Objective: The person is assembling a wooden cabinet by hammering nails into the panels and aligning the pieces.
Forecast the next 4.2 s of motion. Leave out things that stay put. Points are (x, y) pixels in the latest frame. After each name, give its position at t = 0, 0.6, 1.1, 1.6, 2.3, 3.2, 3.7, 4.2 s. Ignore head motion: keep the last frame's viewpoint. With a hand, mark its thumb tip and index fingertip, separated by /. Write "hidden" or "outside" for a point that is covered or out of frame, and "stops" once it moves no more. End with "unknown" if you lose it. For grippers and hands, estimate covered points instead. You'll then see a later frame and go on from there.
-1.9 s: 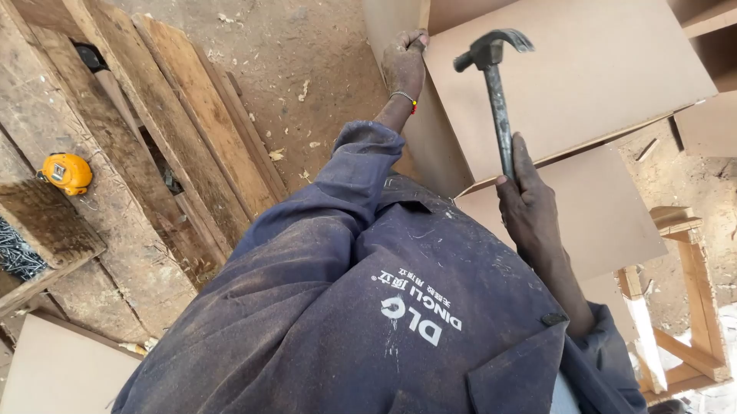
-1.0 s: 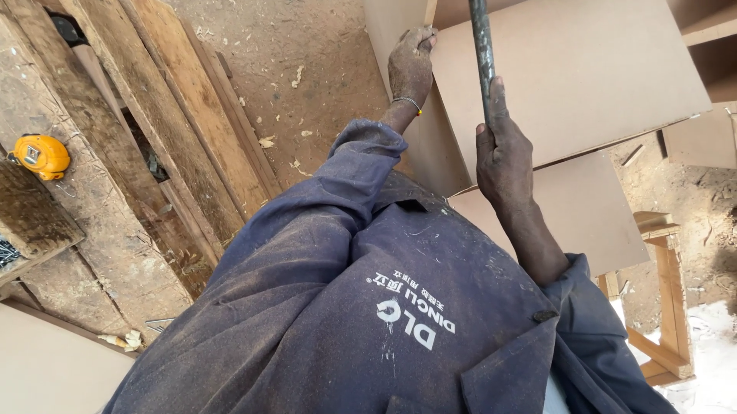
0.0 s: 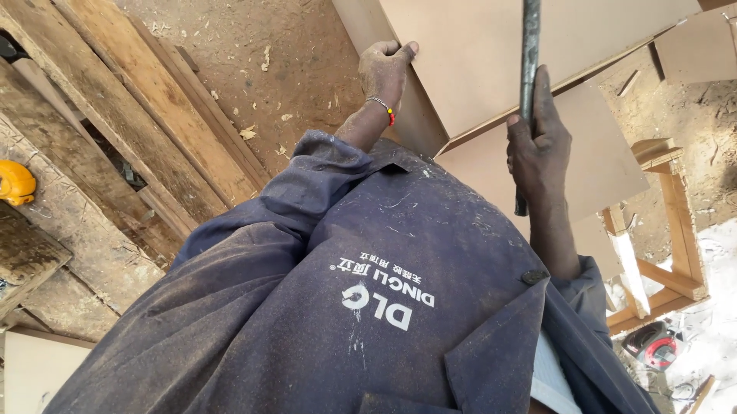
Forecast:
metal claw hammer: (529, 63) (442, 4) outside outside (429, 20) (437, 5) (468, 40) (489, 49)
left hand: (414, 47)/(385, 67) (414, 53)/(406, 54) (415, 52)/(405, 54) (413, 53)/(405, 54) (417, 50)/(408, 53) (415, 49)/(404, 49) (457, 66)/(475, 99) (466, 76)/(470, 124)
right hand: (516, 119)/(546, 70) (460, 81)/(462, 28) (444, 66)/(442, 30) (441, 66)/(440, 31) (433, 70)/(448, 89) (453, 80)/(451, 27) (458, 101)/(466, 91) (464, 111)/(472, 102)

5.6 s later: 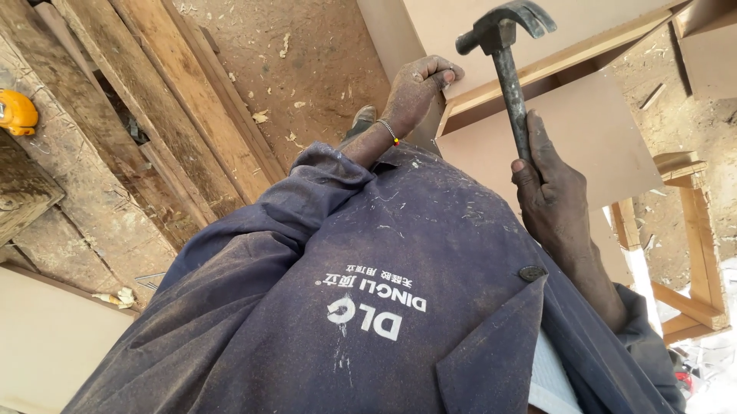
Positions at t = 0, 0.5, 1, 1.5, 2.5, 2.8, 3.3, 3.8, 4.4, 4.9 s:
metal claw hammer: (512, 98) (507, 101) (515, 90) (507, 82) (535, 73) (491, 99) (487, 73) outside outside (481, 9)
bunch of small nails: hidden hidden hidden (391, 87) (401, 57) hidden hidden hidden hidden hidden
left hand: (450, 73)/(460, 74) (449, 77)/(460, 79) (452, 79)/(459, 81) (383, 60)/(393, 63) (408, 34)/(410, 29) (402, 20)/(405, 26) (418, 2)/(425, 10) (421, 10)/(427, 16) (437, 42)/(419, 40) (435, 50)/(420, 44)
right hand: (520, 161)/(537, 114) (522, 167)/(529, 112) (528, 160)/(533, 115) (516, 152)/(527, 97) (534, 152)/(560, 98) (510, 157)/(509, 112) (501, 127)/(504, 84) (496, 62)/outside (489, 66)/(474, 54) (491, 89)/(488, 75)

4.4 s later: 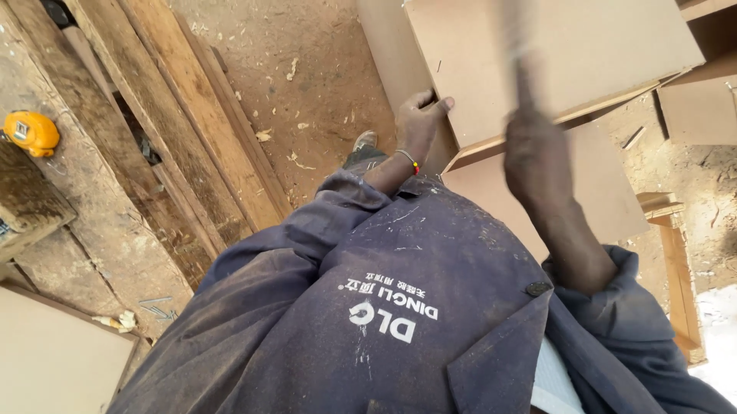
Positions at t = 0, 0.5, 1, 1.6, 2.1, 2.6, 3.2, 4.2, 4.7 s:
metal claw hammer: (518, 40) (500, 73) (471, 96) (496, 74) (578, 72) (638, 96) (693, 86) outside outside
bunch of small nails: hidden hidden (413, 117) (398, 57) (505, 126) (550, 143) hidden hidden hidden
left hand: (457, 97)/(438, 90) (453, 101)/(438, 93) (421, 104)/(422, 100) (405, 35)/(406, 34) (526, 110)/(535, 114) (565, 125)/(569, 130) (614, 143)/(605, 141) outside outside
right hand: (512, 130)/(497, 117) (506, 144)/(502, 130) (485, 148)/(483, 105) (495, 130)/(511, 88) (538, 121)/(551, 119) (598, 147)/(607, 139) (649, 125)/(657, 118) (689, 32)/(726, 0) (689, 5)/outside

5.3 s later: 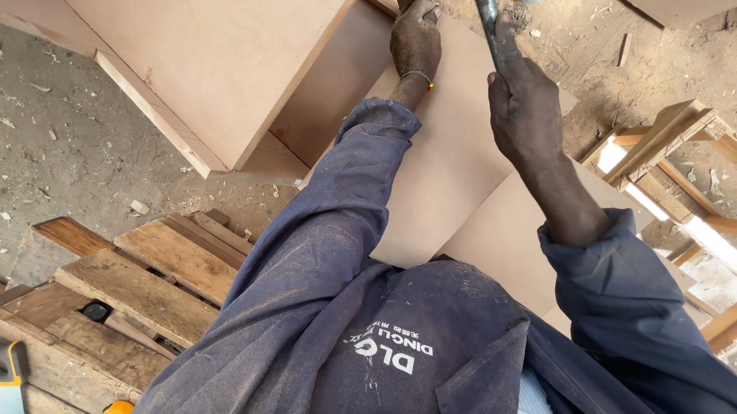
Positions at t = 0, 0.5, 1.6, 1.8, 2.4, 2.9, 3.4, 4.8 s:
metal claw hammer: (492, 29) (541, 76) (630, 177) (653, 187) (626, 201) (604, 207) (629, 199) (679, 153)
left hand: (435, 12)/(438, 14) (403, 23)/(411, 20) (420, 21)/(415, 37) (390, 13)/(403, 17) (569, 218)/(591, 206) (555, 228)/(561, 227) (566, 169)/(561, 171) (570, 94)/(576, 95)
right hand: (496, 78)/(507, 21) (536, 118)/(556, 71) (608, 208)/(647, 175) (623, 210)/(671, 183) (579, 235)/(596, 225) (570, 248)/(584, 230) (591, 234)/(603, 221) (651, 204)/(705, 164)

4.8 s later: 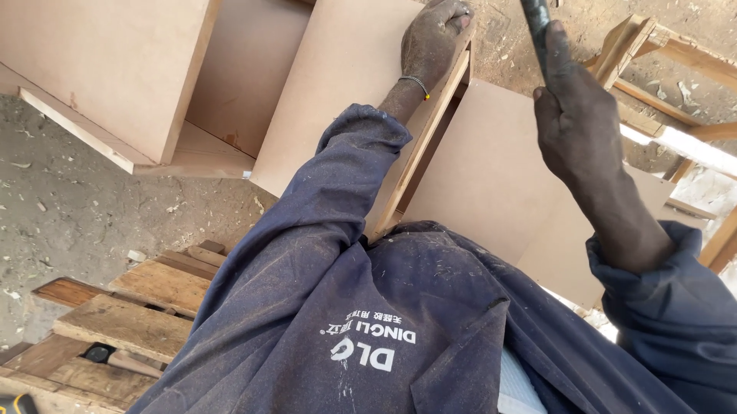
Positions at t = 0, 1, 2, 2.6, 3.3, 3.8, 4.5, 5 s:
metal claw hammer: (541, 29) (540, 119) (526, 117) (507, 111) (531, 100) (527, 46) (599, 6) (577, 10)
left hand: (464, 20)/(470, 20) (439, 71)/(444, 22) outside/(340, 1) outside outside/(335, 2) (351, 2)/(329, 4) (354, 0)/outside (351, 2)/(336, 5)
right hand: (543, 90)/(560, 28) (532, 147)/(552, 102) (518, 145)/(537, 109) (486, 146)/(519, 114) (520, 133)/(544, 91) (555, 103)/(545, 39) (586, 66)/outside (572, 75)/(578, 9)

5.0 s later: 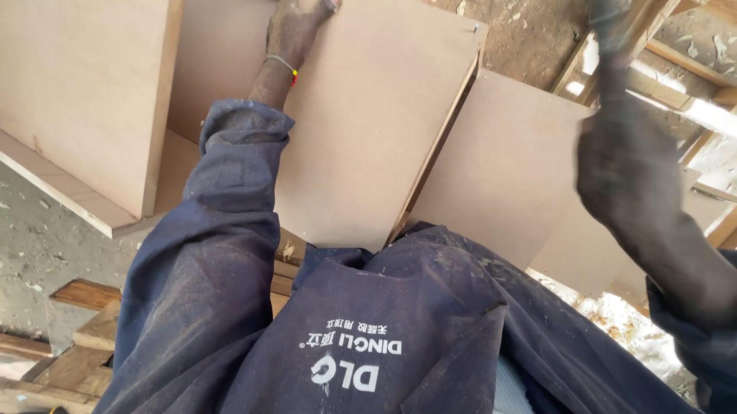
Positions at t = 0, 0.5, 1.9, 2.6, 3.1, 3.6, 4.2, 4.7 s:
metal claw hammer: (613, 52) (534, 52) (543, 122) (487, 107) (519, 107) (608, 49) (525, 81) (527, 77)
left hand: outside outside (329, 0)/(315, 10) outside outside outside outside (253, 16)/outside
right hand: (599, 120)/(615, 62) (556, 125)/(550, 60) (585, 109)/(553, 98) (486, 158)/(504, 124) (500, 156)/(528, 121) (586, 138)/(610, 93) (544, 138)/(552, 83) (546, 135)/(547, 81)

